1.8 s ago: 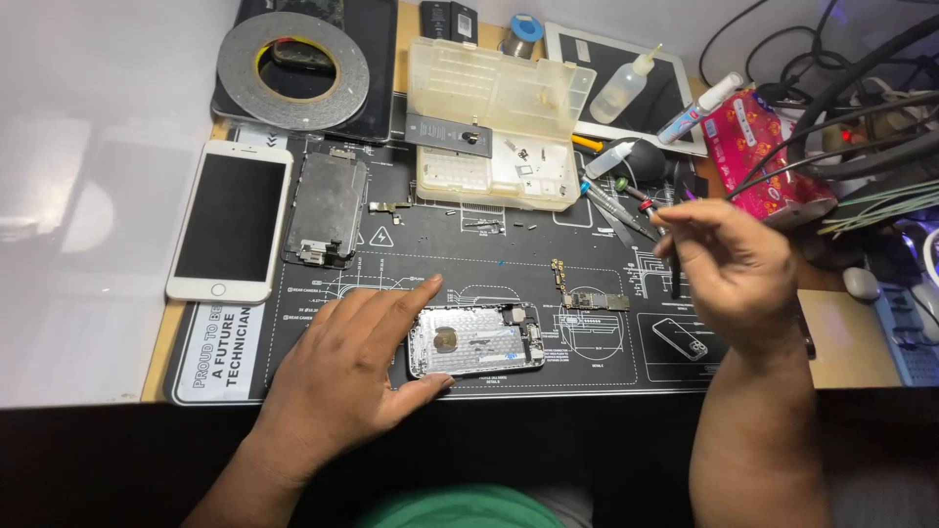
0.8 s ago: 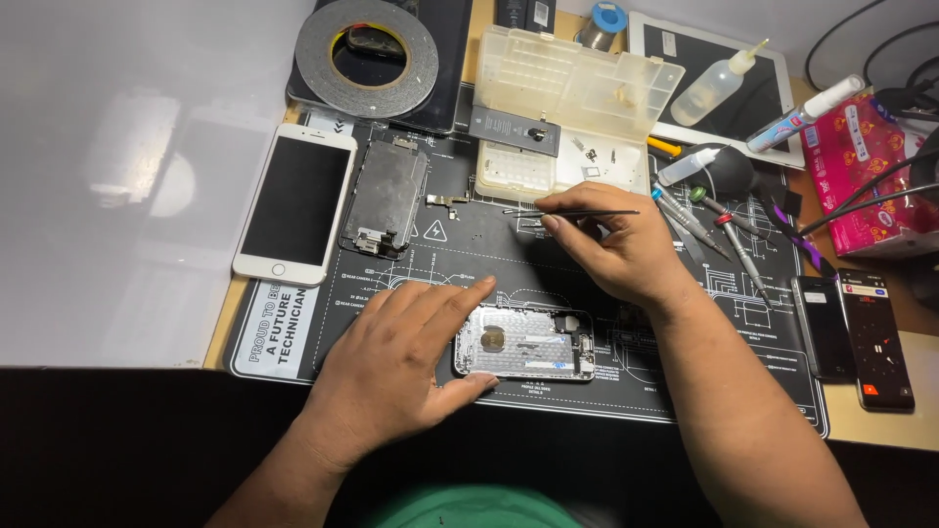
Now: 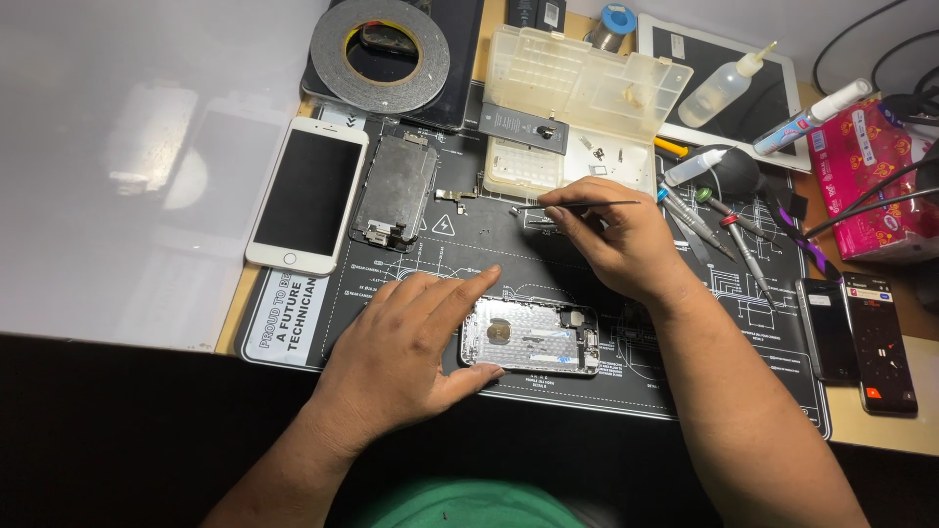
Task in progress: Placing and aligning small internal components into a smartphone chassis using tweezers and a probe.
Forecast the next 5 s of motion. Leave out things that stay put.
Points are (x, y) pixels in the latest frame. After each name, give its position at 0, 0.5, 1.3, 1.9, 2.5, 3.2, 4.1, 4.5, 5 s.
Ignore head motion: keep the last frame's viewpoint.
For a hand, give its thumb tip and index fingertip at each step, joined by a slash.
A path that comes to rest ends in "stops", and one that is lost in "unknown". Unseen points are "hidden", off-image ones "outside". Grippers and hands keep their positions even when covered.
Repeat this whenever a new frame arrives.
black tweezers: (580, 204) (548, 361) (535, 373) (537, 354) (535, 352) (550, 342) (552, 339) (553, 337) (607, 311)
left hand: (497, 378)/(493, 271) (504, 368)/(479, 259) (505, 371)/(480, 259) (504, 372)/(481, 262) (504, 372)/(481, 262) (506, 375)/(482, 261) (504, 376)/(491, 304) stops
right hand: (551, 211)/(541, 201) (538, 352)/(513, 330) (532, 364)/(510, 339) (535, 347)/(517, 325) (532, 348)/(512, 324) (544, 339)/(525, 314) (547, 340)/(527, 314) (547, 338)/(528, 312) (616, 324)/(599, 294)

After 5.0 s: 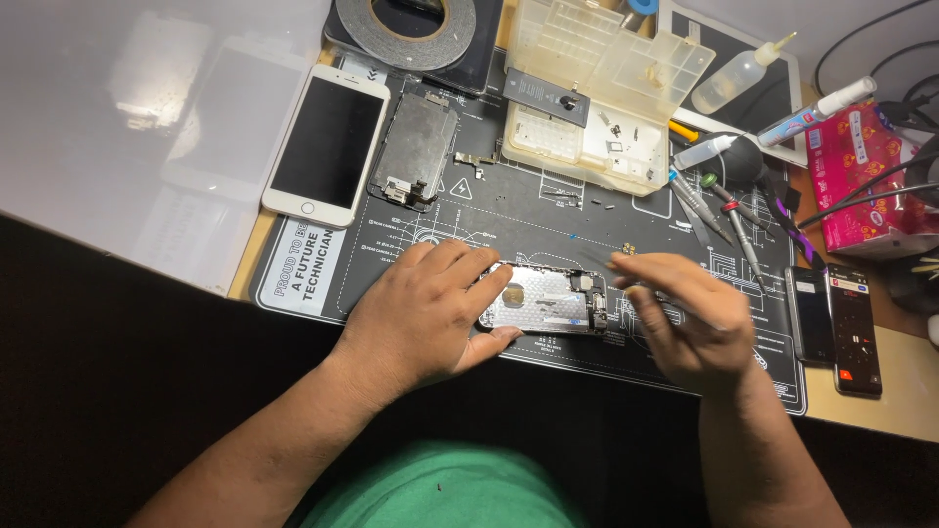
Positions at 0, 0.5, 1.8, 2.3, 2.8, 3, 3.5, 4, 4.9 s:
black tweezers: (628, 276) (731, 241) hidden (723, 272) stops
thin metal bracket: (560, 192) (560, 192) (562, 182) (513, 263) (505, 267) (517, 263) (516, 272) (532, 195) (536, 217)
left hand: (513, 336)/(505, 273) (514, 332)/(513, 249) (506, 296)/(492, 220) (449, 267)/(479, 225) (454, 265)/(477, 240) (463, 265)/(484, 239) (485, 282)/(493, 255) (488, 272)/(493, 245) (487, 279)/(485, 250)
right hand: (632, 291)/(618, 261) (748, 263)/(732, 240) (587, 192)/(607, 212) (538, 278)/(543, 274) (535, 279)/(536, 275) (538, 281)/(541, 280) (542, 295)/(540, 292) (546, 216)/(560, 224) (636, 147)/(637, 135)

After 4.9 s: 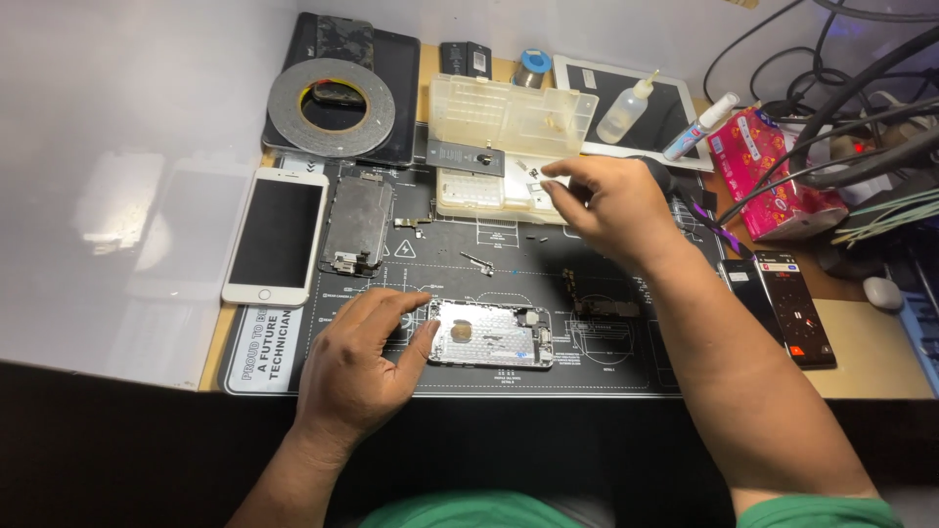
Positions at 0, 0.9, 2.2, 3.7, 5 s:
left hand: (431, 327)/(427, 301) (393, 316)/(400, 304) (348, 286)/(356, 278) (413, 321)/(415, 337) (396, 348)/(407, 318)
right hand: (547, 187)/(547, 176) (682, 171)/(678, 169) (671, 173)/(669, 168) (586, 213)/(578, 208) (489, 322)/(470, 317)

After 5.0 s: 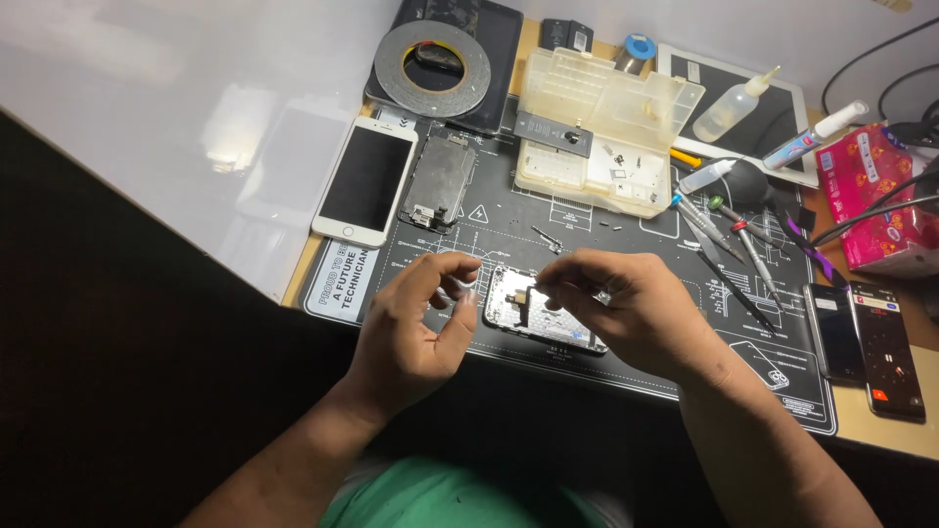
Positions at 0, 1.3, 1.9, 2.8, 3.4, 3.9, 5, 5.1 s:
left hand: (465, 296)/(480, 270) (472, 289)/(481, 283) (500, 302)/(494, 281) (502, 306)/(499, 288) (503, 308)/(497, 290) (504, 306)/(495, 283) (523, 271)/(520, 267) (525, 273)/(518, 272)
right hand: (556, 290)/(539, 282) (539, 280)/(530, 271) (543, 279)/(533, 268) (539, 280)/(533, 268) (539, 284)/(533, 278) (550, 286)/(544, 283) (544, 284)/(548, 275) (542, 284)/(548, 278)

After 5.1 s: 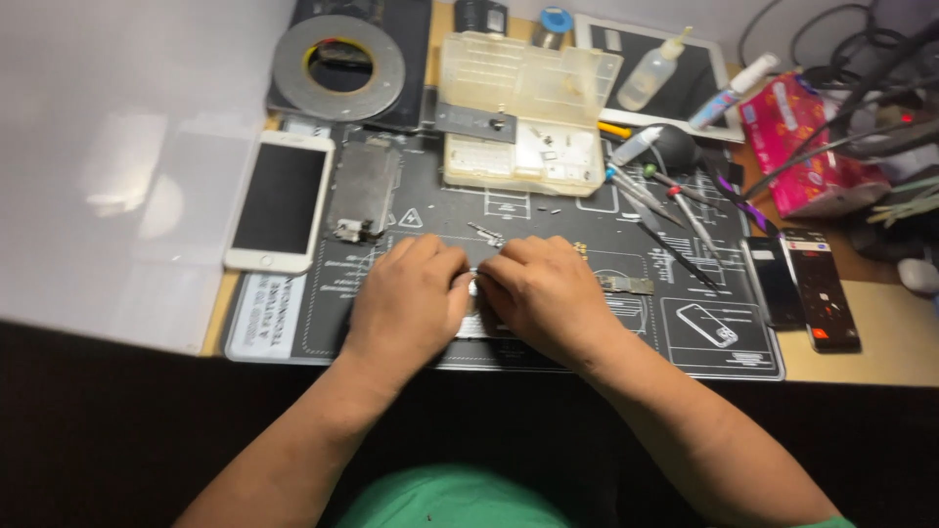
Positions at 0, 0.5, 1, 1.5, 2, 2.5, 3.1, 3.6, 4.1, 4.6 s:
silver screwdriver with red cap: (694, 220) (694, 220) (694, 220) (694, 220) (694, 220) (694, 220) (706, 205) (570, 173) (506, 214) (500, 215)
left hand: (466, 277)/(459, 277) (459, 280)/(458, 279) (458, 282)/(455, 282) (454, 281)/(457, 273) (462, 282)/(460, 275) (459, 279)/(460, 273) (460, 277)/(461, 269) (424, 262)/(423, 214) (345, 242)/(327, 200) (369, 238)/(354, 202)
right hand: (487, 285)/(491, 278) (478, 281)/(491, 284) (487, 282)/(487, 275) (482, 283)/(484, 278) (503, 281)/(499, 270) (697, 258)/(698, 249) (712, 216)/(721, 218) (534, 188)/(541, 178) (485, 224)/(485, 214) (482, 221)/(479, 211)

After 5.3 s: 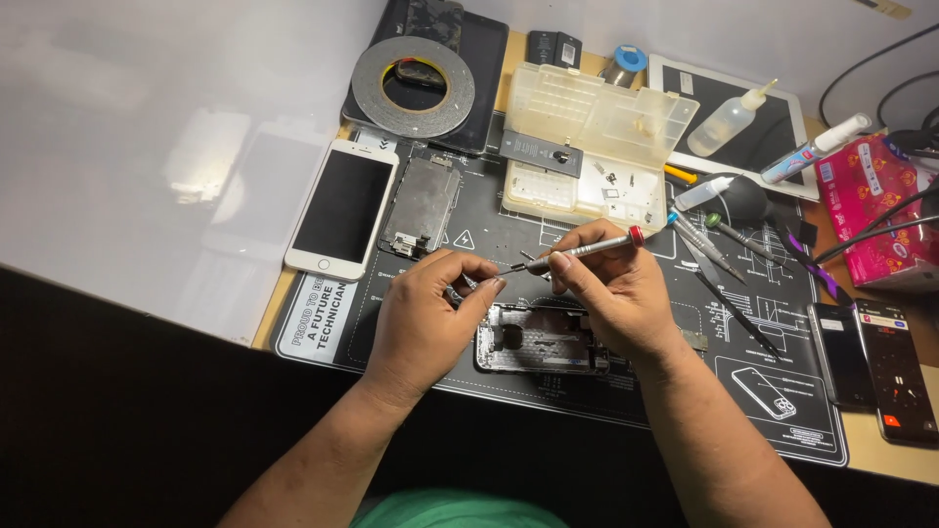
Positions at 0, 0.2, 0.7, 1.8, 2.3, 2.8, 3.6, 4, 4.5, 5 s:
open silver phone chassis: (541, 339) (541, 339) (541, 339) (546, 340) (554, 333) stops
silver screwdriver with red cap: (575, 252) (576, 253) (575, 257) (581, 387) (578, 385) (585, 384) (585, 375) stops
left hand: (495, 285)/(499, 274) (493, 283)/(497, 278) (493, 283)/(497, 278) (516, 303)/(511, 307) (511, 310)/(510, 309) (504, 312)/(507, 307) stops
right hand: (558, 257)/(555, 255) (557, 258)/(553, 253) (552, 266)/(549, 256) (562, 393)/(576, 371) (547, 384)/(551, 370) (548, 378)/(553, 369) (552, 378)/(552, 369) (553, 380)/(561, 371) (556, 377)/(563, 378) (553, 377)/(568, 350)

